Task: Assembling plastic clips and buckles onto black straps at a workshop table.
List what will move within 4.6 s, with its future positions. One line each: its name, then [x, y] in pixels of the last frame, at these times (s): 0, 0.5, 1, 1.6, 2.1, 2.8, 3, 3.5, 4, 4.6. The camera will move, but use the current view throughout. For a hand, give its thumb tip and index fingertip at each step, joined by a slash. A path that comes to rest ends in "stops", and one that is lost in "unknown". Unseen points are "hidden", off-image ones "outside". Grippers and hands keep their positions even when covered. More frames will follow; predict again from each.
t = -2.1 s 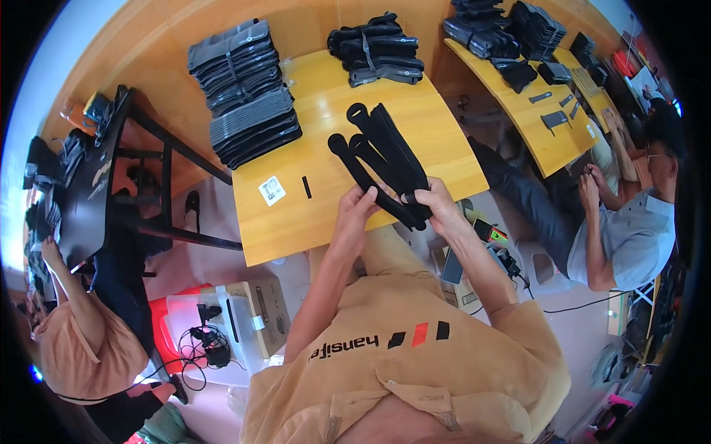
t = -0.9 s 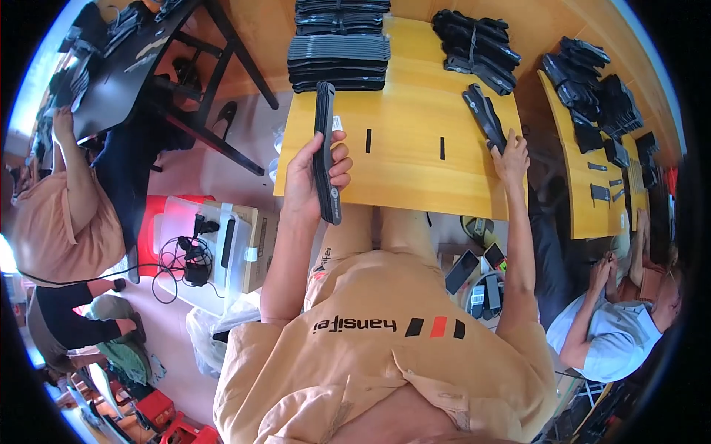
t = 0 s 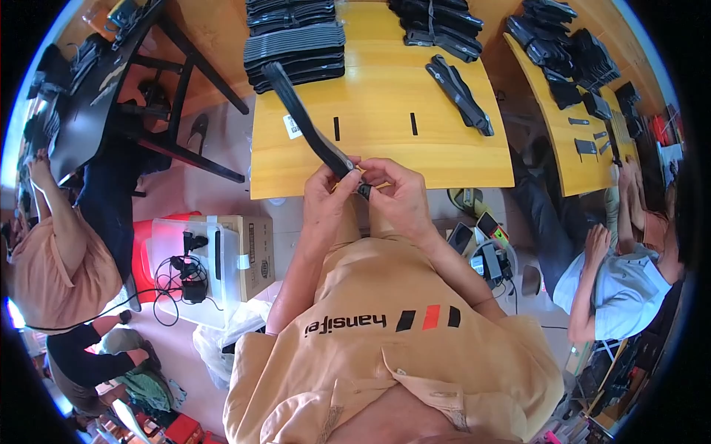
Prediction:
neat stack of black straps: [309, 131] [318, 141] [326, 133] [333, 141] [333, 172] [336, 160] [338, 159] [345, 154] [345, 153] [350, 156]
left hand: [355, 172]/[356, 160] [353, 164]/[359, 162] [367, 164]/[367, 163] [366, 163]/[371, 167] [366, 187]/[354, 208] [353, 187]/[359, 202] [354, 186]/[361, 200] [350, 193]/[355, 201] [349, 196]/[357, 201] [352, 188]/[361, 197]
right hand: [368, 187]/[361, 165] [388, 190]/[378, 176] [390, 190]/[382, 178] [391, 184]/[384, 176] [378, 194]/[374, 185] [370, 192]/[366, 183] [373, 190]/[368, 182] [370, 198]/[363, 188] stops

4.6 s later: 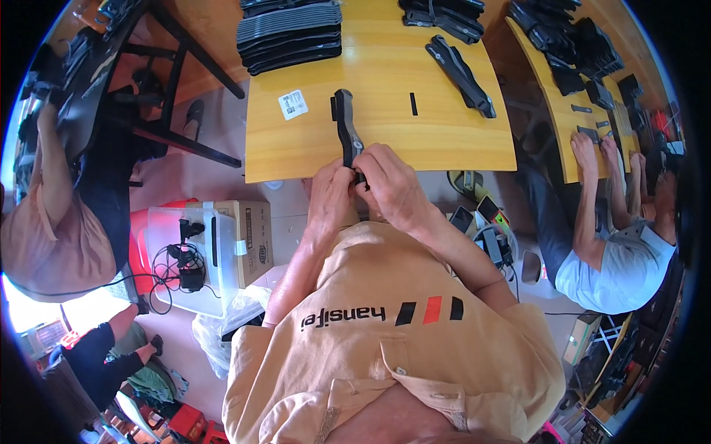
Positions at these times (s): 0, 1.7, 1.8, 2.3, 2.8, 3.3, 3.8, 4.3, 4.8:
neat stack of black straps: [347, 135] [360, 143] [359, 140] [347, 143] [347, 137] [370, 145] [396, 165] [395, 171] [403, 159]
black strap with white logo: hidden hidden hidden hidden hidden hidden [416, 176] [422, 162] [427, 152]
left hand: [349, 169]/[358, 178] [362, 177]/[370, 188] [364, 175]/[370, 189] [359, 168]/[368, 177] [368, 159]/[373, 172] [370, 166]/[368, 187] [382, 194]/[385, 213] [359, 161]/[380, 191] [368, 180]/[390, 194]
right hand: [366, 182]/[361, 166] [391, 184]/[381, 168] [390, 183]/[383, 169] [380, 175]/[378, 161] [385, 165]/[384, 155] [394, 182]/[394, 173] [425, 158]/[430, 179] [391, 191]/[391, 202] [461, 127]/[462, 136]

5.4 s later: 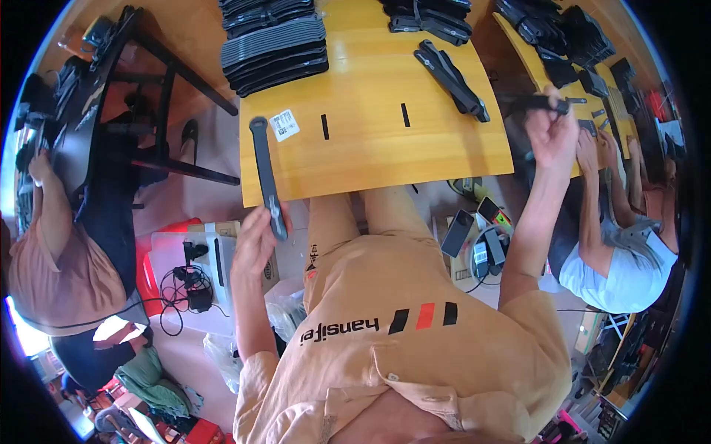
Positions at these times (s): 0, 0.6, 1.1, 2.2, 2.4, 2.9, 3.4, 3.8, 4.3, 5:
neat stack of black straps: [267, 178] [282, 151] [273, 147] stops
black strap with white logo: [531, 102] [451, 123] [402, 153] [359, 108] [358, 107] [365, 107] [362, 109] [362, 109] [362, 112] [357, 114]
left hand: [269, 206]/[285, 203] [289, 170]/[271, 157] [383, 181]/[385, 182] [312, 119]/[309, 119] [314, 121]/[310, 119] [321, 130]/[328, 122] [322, 135]/[327, 121] [323, 134]/[327, 120] [331, 142]/[328, 120] [282, 154]/[258, 145]
right hand: [562, 99]/[553, 108] [491, 131]/[479, 118] [451, 143]/[444, 134] [410, 111]/[403, 107] [410, 110]/[403, 106] [410, 109]/[405, 106] [410, 109]/[405, 106] [413, 108]/[406, 105] [422, 115]/[418, 105] [430, 122]/[427, 110]

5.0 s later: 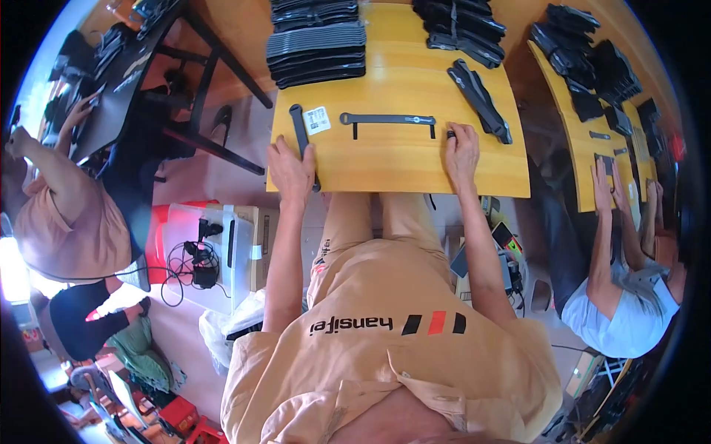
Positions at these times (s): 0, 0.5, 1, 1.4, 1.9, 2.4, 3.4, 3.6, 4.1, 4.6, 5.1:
neat stack of black straps: [303, 144] [303, 161] [331, 160] [321, 163] [315, 154] [315, 157] [313, 177] [313, 178] [320, 171] [334, 183] [342, 202]
left hand: [310, 148]/[287, 136] [309, 153]/[315, 156] [334, 170]/[350, 170] [343, 178]/[349, 174] [355, 178]/[350, 171] [358, 178]/[354, 172] [354, 194]/[360, 201] [353, 197]/[360, 204] [351, 203]/[355, 213] [347, 213]/[348, 228] [351, 241]/[347, 258]
right hand: [453, 137]/[452, 125] [403, 174]/[389, 159] [365, 205]/[354, 185] [385, 202]/[368, 190] [383, 207]/[370, 192] [380, 204]/[374, 191] [365, 204]/[361, 195] [365, 204]/[359, 193] [360, 211]/[359, 202] [367, 216]/[362, 208] [365, 251]/[366, 251]

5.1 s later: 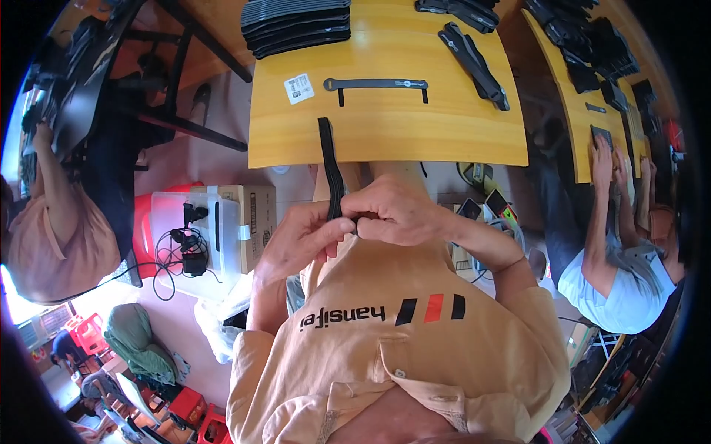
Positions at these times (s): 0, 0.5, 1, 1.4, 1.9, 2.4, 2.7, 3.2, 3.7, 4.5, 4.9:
neat stack of black straps: [332, 174] [352, 165] [367, 187] [277, 208] [292, 120] [290, 111] stops
black strap with white logo: hidden hidden [384, 192] [565, 100] [506, 112] [453, 145] [394, 142] [376, 104] [374, 97] stops
left hand: [344, 216]/[341, 235] [349, 190]/[353, 217] [345, 197]/[341, 226] [217, 222]/[219, 246] [282, 156]/[301, 168] [300, 142]/[294, 128] [389, 158]/[388, 148] [338, 102]/[336, 105] [338, 96]/[334, 97] stops
right hand: [360, 227]/[362, 226] [368, 196]/[377, 208] [405, 166]/[396, 185] [602, 128]/[599, 137] [558, 126]/[551, 127] [496, 149]/[484, 129] [448, 133]/[433, 116] [431, 106]/[429, 103] [429, 100]/[427, 96] [433, 101]/[428, 92] [432, 99]/[431, 90]

